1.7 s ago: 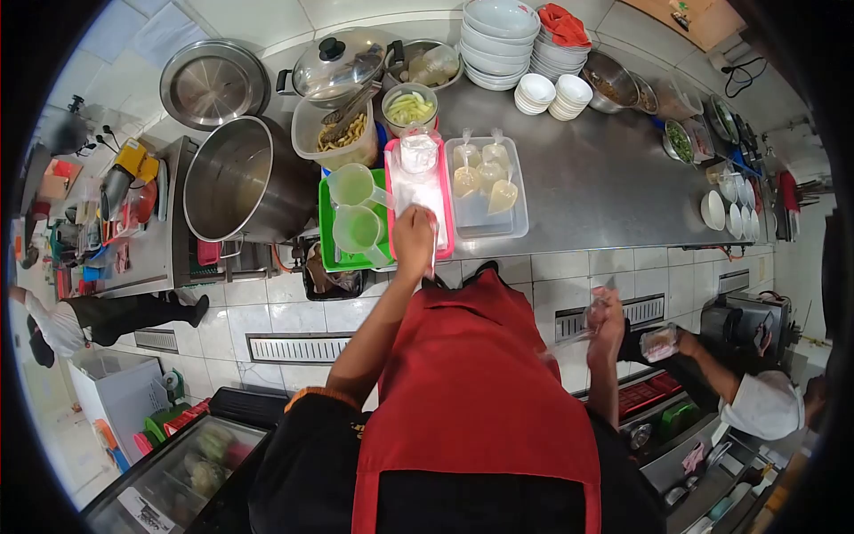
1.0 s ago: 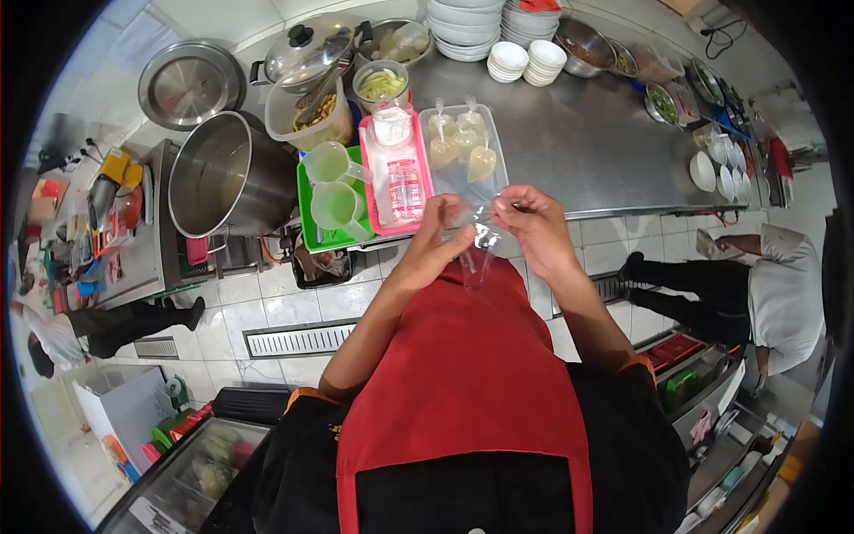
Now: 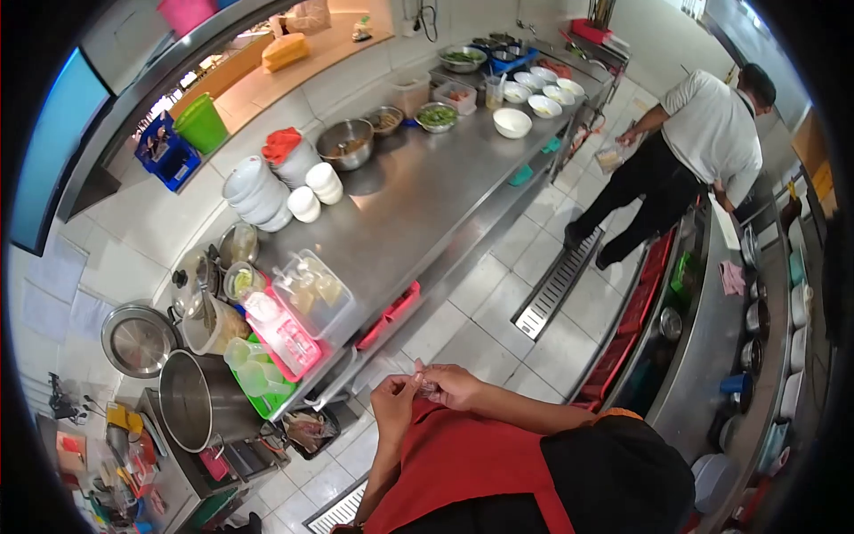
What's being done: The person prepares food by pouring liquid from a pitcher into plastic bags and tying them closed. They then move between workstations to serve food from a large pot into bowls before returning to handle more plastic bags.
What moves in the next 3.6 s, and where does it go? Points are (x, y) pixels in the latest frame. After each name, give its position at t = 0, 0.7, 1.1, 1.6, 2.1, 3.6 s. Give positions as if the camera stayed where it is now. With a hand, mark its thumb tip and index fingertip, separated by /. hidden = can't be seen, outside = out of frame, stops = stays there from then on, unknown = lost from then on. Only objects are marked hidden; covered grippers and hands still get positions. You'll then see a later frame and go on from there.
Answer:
clear plastic bag: (424, 384) (408, 458) (339, 459) (285, 486) (366, 458) hidden
left hand: (417, 376)/(414, 384) (410, 451)/(412, 447) (358, 457)/(363, 450) (325, 449)/(326, 453) outside outside
right hand: (418, 374)/(417, 375) (421, 434)/(422, 435) (355, 438)/(363, 444) (333, 441)/(335, 441) (377, 404)/(374, 406) (345, 384)/(342, 379)

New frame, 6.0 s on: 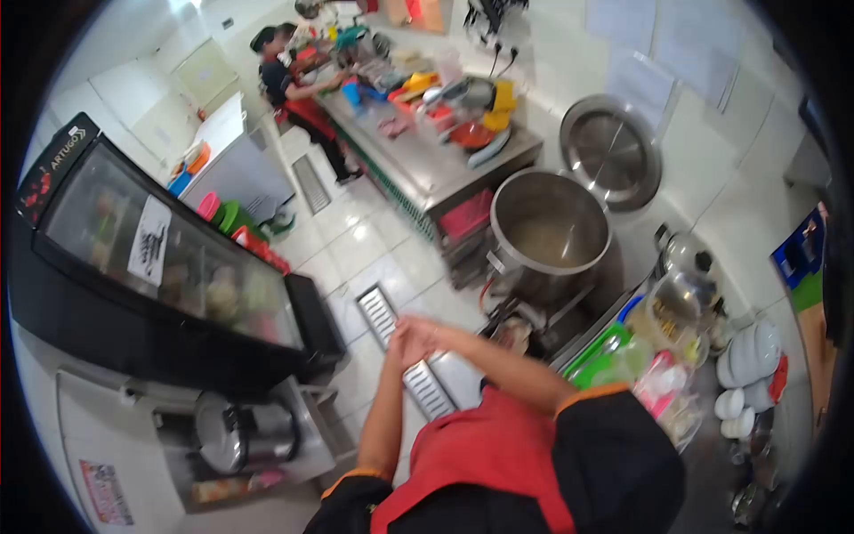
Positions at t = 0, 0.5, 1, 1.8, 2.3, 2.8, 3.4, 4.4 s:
left hand: (406, 321)/(425, 318) (408, 441)/(405, 443) (440, 369)/(460, 369) (480, 378)/(482, 375) (556, 451)/(544, 441) (609, 440)/(604, 442) (456, 461)/(462, 449) (638, 418)/(649, 403)
right hand: (400, 329)/(391, 340) (441, 240)/(453, 246) (462, 375)/(437, 383) (649, 446)/(664, 422) (629, 416)/(633, 403) (672, 477)/(674, 474) outside outside

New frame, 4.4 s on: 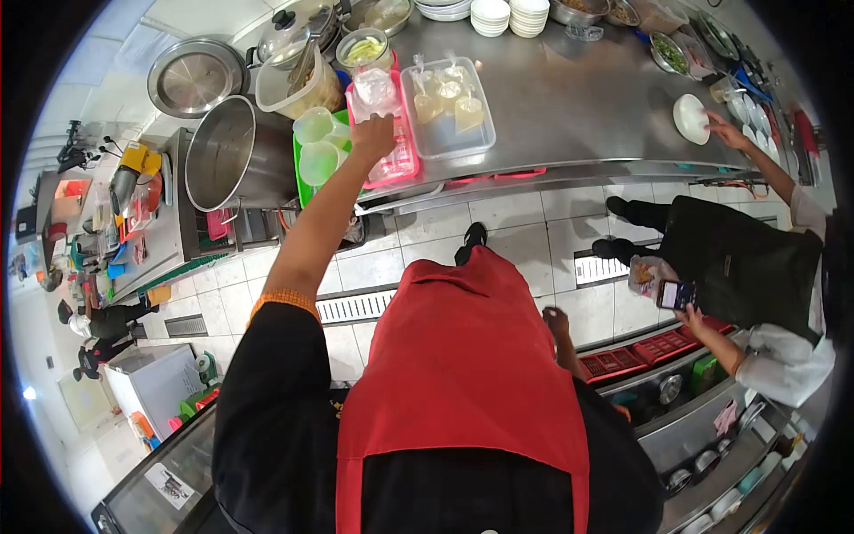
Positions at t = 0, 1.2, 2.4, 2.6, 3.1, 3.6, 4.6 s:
red-printed packet of plastic bags: (391, 150) (439, 215) (353, 362) (344, 371) (376, 355) (435, 347) (493, 266)
left hand: (395, 140)/(386, 121) (419, 194)/(417, 192) (325, 338)/(327, 348) (324, 343)/(324, 354) (350, 337)/(355, 349) (430, 351)/(431, 344) (487, 279)/(490, 279)
right hand: (543, 308)/(544, 306) (446, 204)/(444, 167) (361, 378)/(361, 378) (356, 392)/(348, 390) (380, 382)/(384, 376) (432, 354)/(425, 351) (502, 275)/(499, 275)

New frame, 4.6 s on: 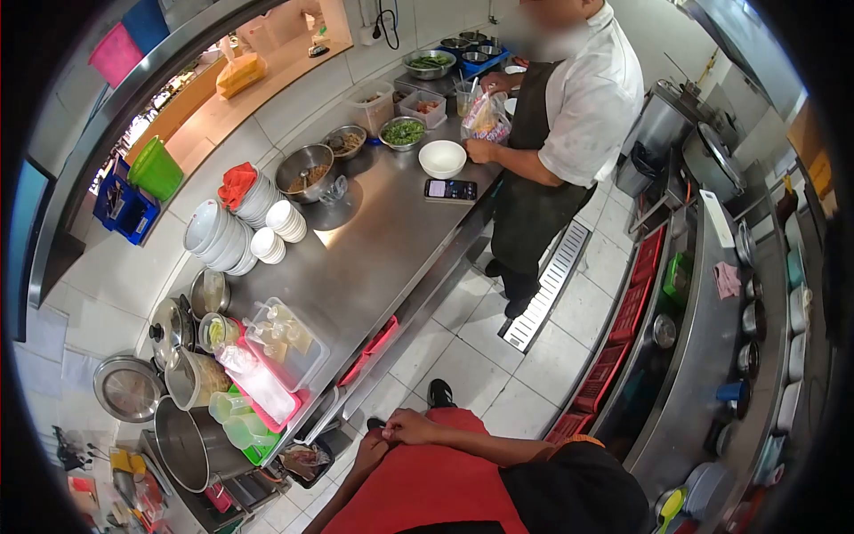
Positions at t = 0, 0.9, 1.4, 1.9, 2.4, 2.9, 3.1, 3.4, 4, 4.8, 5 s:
red-printed packet of plastic bags: (384, 430) (362, 440) (350, 445) (367, 443) (314, 431) (268, 395) stops
clear plastic bag: hidden (347, 440) (349, 370) (239, 520) (296, 506) (398, 394) (338, 407) (309, 448) (216, 452) (230, 470) (228, 443)
left hand: (386, 441)/(391, 439) (359, 438)/(365, 446) (311, 428)/(317, 422) (343, 437)/(337, 432) (279, 412)/(289, 425) (349, 400)/(327, 381) (360, 421)/(351, 412) (298, 468)/(297, 463) (215, 460)/(211, 455) (203, 483)/(209, 485) (222, 467)/(224, 470)
right hand: (385, 435)/(387, 435) (332, 373)/(332, 378) (327, 316)/(314, 316) outside (356, 497)/(326, 504) (394, 397)/(385, 377) (339, 408)/(334, 400) (319, 442)/(311, 438) (220, 454)/(229, 445) (221, 431)/(233, 436) (232, 423)/(237, 430)

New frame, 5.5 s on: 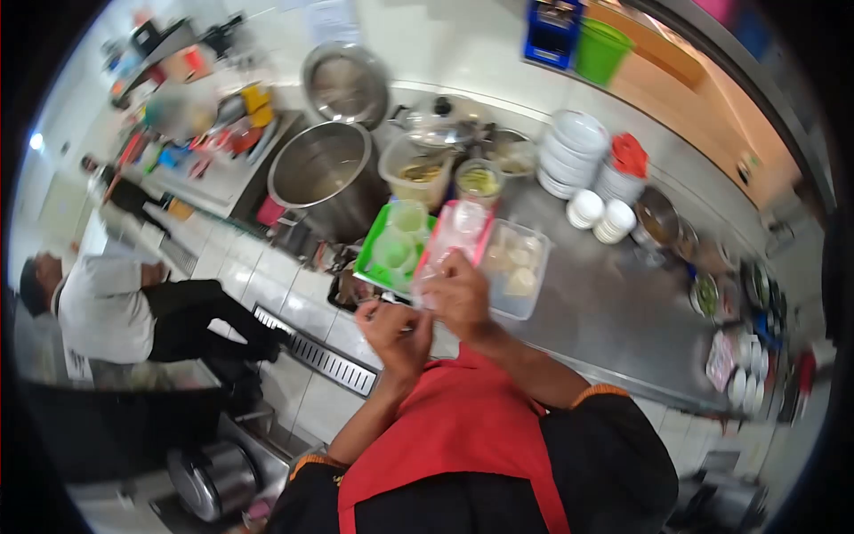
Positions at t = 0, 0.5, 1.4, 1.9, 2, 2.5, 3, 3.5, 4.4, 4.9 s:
clear plastic bag: (422, 294) (446, 330) (314, 316) (298, 376) hidden hidden hidden hidden hidden hidden
translucent plastic measuring pitcher: (394, 252) (394, 252) (393, 249) (298, 188) (288, 165) (342, 176) (333, 203) (302, 143) (393, 248) (388, 257)
left hand: (422, 310)/(417, 324) (436, 346)/(440, 344) (310, 323)/(311, 315) (297, 379)/(295, 374) (306, 392)/(303, 390) (258, 401)/(257, 404) (250, 404)/(250, 406) (262, 360)/(263, 359) (350, 358)/(348, 356) (340, 338)/(338, 337)
right hand: (433, 296)/(431, 290) (462, 340)/(452, 333) (395, 270)/(398, 284) (316, 192)/(317, 203) (302, 169)/(303, 179) (339, 184)/(342, 186) (344, 197)/(346, 200) (315, 153)/(312, 150) (409, 267)/(409, 272) (404, 277)/(403, 282)

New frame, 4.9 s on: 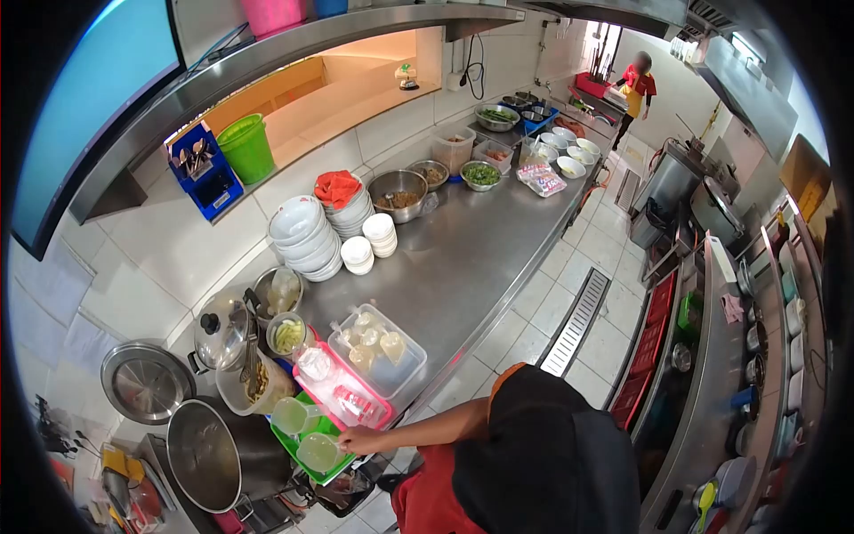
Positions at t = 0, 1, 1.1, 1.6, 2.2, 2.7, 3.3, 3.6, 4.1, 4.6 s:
left hand: (381, 521)/(380, 522) (337, 494)/(340, 500) (336, 490)/(339, 496) (346, 477)/(348, 483) (345, 471)/(346, 478) (344, 472)/(344, 479) (324, 500)/(327, 506) (335, 526)/(332, 529) outside (546, 517)/(541, 523)

